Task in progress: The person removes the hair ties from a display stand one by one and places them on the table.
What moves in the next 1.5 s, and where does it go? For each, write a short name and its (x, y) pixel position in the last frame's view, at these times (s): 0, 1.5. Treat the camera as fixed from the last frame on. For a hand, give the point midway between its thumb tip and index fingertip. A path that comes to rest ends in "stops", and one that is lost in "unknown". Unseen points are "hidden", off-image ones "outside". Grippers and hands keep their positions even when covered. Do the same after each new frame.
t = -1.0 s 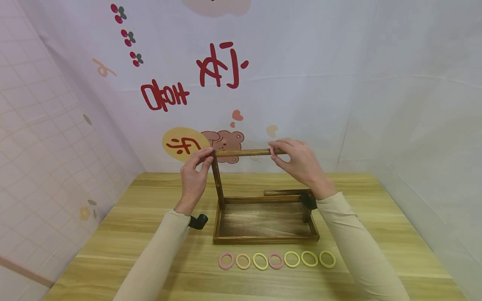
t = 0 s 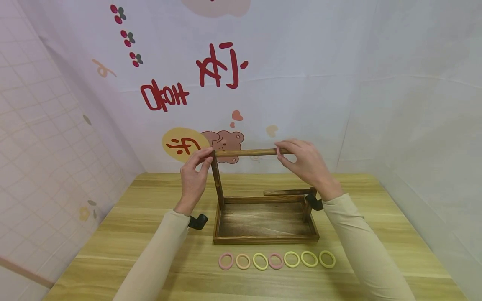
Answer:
pink hair tie: (278, 151) (289, 151)
right hand: (278, 151) (289, 149)

